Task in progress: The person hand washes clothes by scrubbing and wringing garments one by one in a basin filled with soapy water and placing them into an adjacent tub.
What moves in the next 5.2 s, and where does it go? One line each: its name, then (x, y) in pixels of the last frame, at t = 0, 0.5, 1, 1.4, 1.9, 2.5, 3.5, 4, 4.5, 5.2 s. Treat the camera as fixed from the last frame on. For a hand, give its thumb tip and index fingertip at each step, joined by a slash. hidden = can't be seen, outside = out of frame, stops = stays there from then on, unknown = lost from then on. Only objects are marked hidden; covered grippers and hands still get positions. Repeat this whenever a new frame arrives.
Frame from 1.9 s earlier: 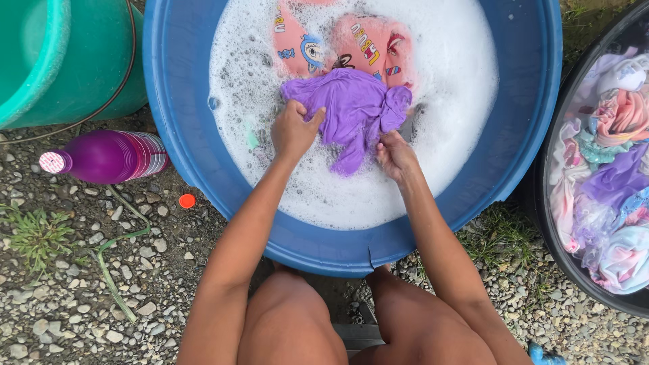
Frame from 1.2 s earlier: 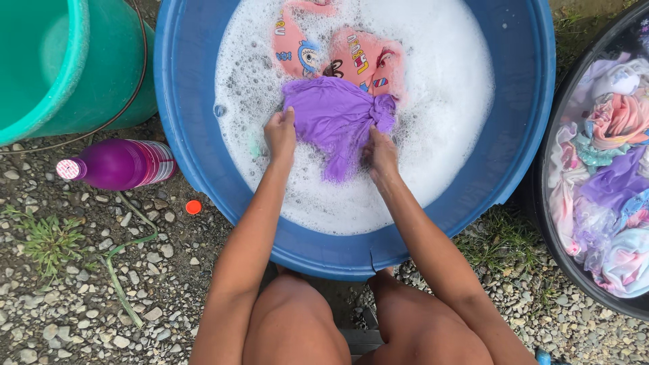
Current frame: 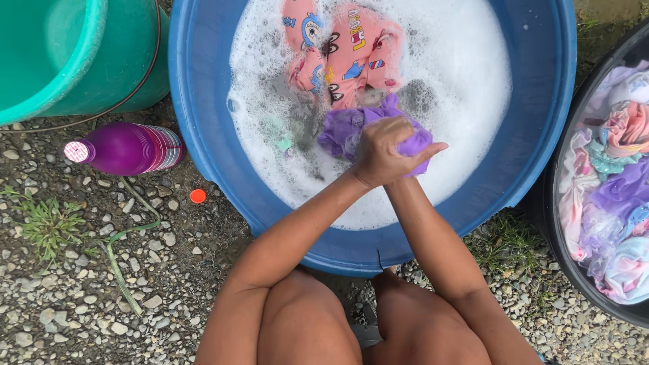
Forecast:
small purple garment: (365, 135) (369, 142) (381, 130) (372, 116) (359, 123) (343, 125) (372, 147) (363, 146) (362, 143) (352, 153)
left hand: (438, 145)/(407, 143) (396, 80)/(381, 99) (326, 86)/(313, 91) (327, 114)/(321, 109) (319, 93)/(298, 107) (422, 112)/(389, 124) (356, 118)/(332, 117) (343, 139)/(340, 133) (395, 69)/(372, 94) (349, 140)/(346, 124)
right hand: (407, 109)/(385, 117) (408, 118)/(384, 116) (431, 99)/(427, 107) (386, 153)/(402, 129) (423, 116)/(410, 128) (404, 110)/(384, 116) (410, 155)/(415, 159) (385, 136)/(385, 139) (393, 115)/(375, 122) (362, 124)/(366, 122)

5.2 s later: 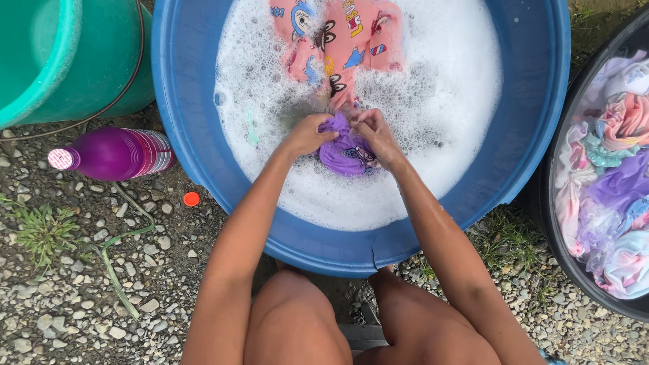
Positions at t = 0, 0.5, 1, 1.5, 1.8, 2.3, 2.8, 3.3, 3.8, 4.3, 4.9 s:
small purple garment: (345, 150) (355, 146) (364, 142) (365, 137) (368, 136) (364, 138) (383, 156) (412, 123) (410, 127) (383, 121) (371, 156)
left hand: (342, 137)/(339, 120) (426, 136)/(395, 152) (342, 63)/(346, 91) (371, 149)/(362, 151) (375, 156)/(360, 146) (285, 102)/(295, 104) (465, 220)/(458, 217) (421, 206)/(427, 193) (361, 121)/(358, 109) (328, 114)/(323, 105) (362, 116)/(361, 97)
right hand: (354, 120)/(358, 117) (430, 131)/(399, 142) (384, 113)/(390, 134) (394, 142)/(391, 144) (396, 140)/(388, 140) (432, 132)/(436, 142) (369, 130)/(367, 131) (422, 110)/(414, 104) (440, 121)/(431, 110) (450, 117)/(441, 97) (387, 133)/(391, 133)

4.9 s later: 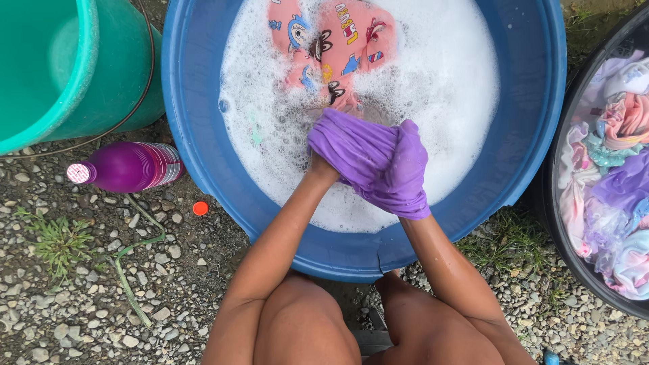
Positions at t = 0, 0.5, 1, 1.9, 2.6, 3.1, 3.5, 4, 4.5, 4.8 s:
small purple garment: (372, 159) (375, 132) (347, 165) (355, 134) (343, 133) (367, 143) (355, 143) (337, 150) (322, 143) (340, 135)
left hand: (362, 120)/(360, 102) (323, 109)/(321, 97) (322, 133)/(324, 133) (421, 149)/(395, 149) (425, 120)/(395, 140) (363, 68)/(352, 97) (344, 148)/(343, 126) (332, 135)/(327, 127) (338, 131)/(326, 125) (297, 147)/(294, 133)
right hand: (387, 136)/(391, 136) (416, 125)/(402, 134) (353, 187)/(352, 191) (395, 117)/(378, 107) (378, 120)/(374, 111) (401, 131)/(403, 120) (375, 136)/(376, 113) (358, 143)/(358, 134) (340, 151)/(342, 128) (396, 121)/(394, 126)

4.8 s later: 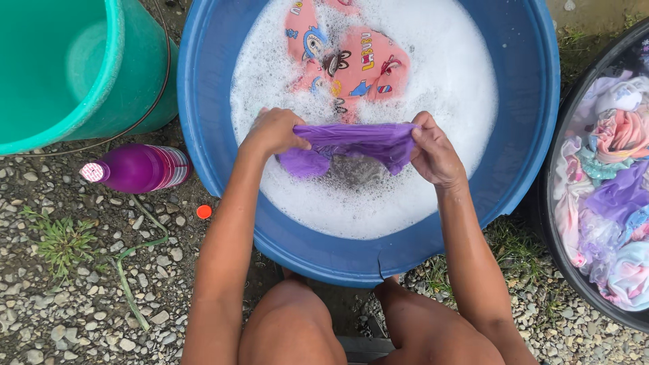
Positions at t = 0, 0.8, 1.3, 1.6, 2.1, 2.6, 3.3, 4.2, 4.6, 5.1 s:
small purple garment: (350, 142) (359, 164) (371, 121) (362, 104) (358, 122) (375, 161) (379, 155) (378, 121) (391, 128) (416, 168)
left hand: (307, 151)/(305, 138) (385, 100)/(369, 123) (326, 68)/(318, 64) (338, 153)/(336, 122) (413, 142)/(400, 140) (388, 114)/(378, 120) (389, 139)/(382, 134) (370, 110)/(377, 111) (408, 130)/(397, 124) (423, 174)/(421, 165)
right hand: (405, 131)/(403, 136) (379, 141)/(364, 139) (445, 87)/(446, 89) (361, 159)/(371, 142) (385, 129)/(372, 125) (396, 138)/(378, 141) (358, 158)/(367, 136) (382, 122)/(392, 113) (381, 120)/(377, 121) (386, 147)/(382, 146)

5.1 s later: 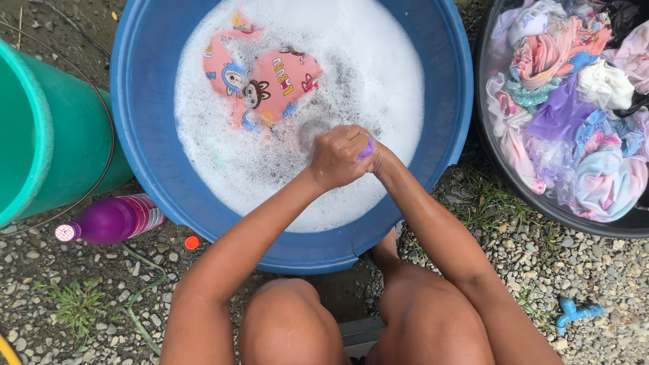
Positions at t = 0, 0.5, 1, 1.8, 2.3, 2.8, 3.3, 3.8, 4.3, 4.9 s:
small purple garment: (365, 149) (512, 122) (589, 141) stops
pink cartoon-print garment: (264, 81) (264, 81) (264, 81) (264, 81) (259, 101) (312, 128) (289, 129) (279, 131) (310, 115) (307, 119)
left hand: (370, 153)/(364, 145) (490, 89)/(471, 82) (463, 141)/(471, 120) (386, 100)/(379, 101) (290, 159)/(288, 138) (287, 191)/(285, 190) (297, 106)/(303, 102) (272, 121)/(262, 112) (210, 106)/(221, 105) (292, 142)/(289, 131)
right hand: (340, 138)/(337, 138) (509, 132)/(543, 106) (483, 132)/(499, 113) (396, 79)/(396, 101) (302, 125)/(288, 107) (353, 165)/(349, 153) (309, 147)/(310, 143) (300, 182)/(293, 178) (379, 65)/(347, 75) (404, 64)/(368, 60)

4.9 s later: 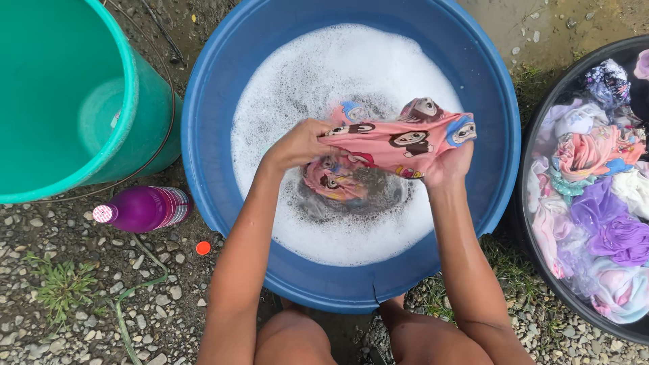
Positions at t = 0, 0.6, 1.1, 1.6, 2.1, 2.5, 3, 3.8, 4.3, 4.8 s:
pink cartoon-print garment: (385, 147) (336, 136) (345, 146) (363, 143) (346, 138) (352, 144) (358, 170) (371, 176) (383, 174) (385, 179)
left hand: (345, 161)/(343, 150) (424, 145)/(385, 160) (402, 121)/(370, 145) (369, 160)/(368, 162) (408, 152)/(380, 161) (433, 158)/(401, 173) (350, 128)/(333, 145) (342, 164)/(337, 148) (352, 179)/(346, 176) (350, 159)/(343, 162)
right hand: (464, 121)/(432, 108) (373, 137)/(355, 133) (375, 138)/(355, 133) (380, 164)/(382, 127) (383, 139)/(385, 124) (373, 147)/(350, 148) (375, 167)/(378, 177) (392, 156)/(389, 148) (422, 136)/(413, 137) (378, 162)/(374, 149)

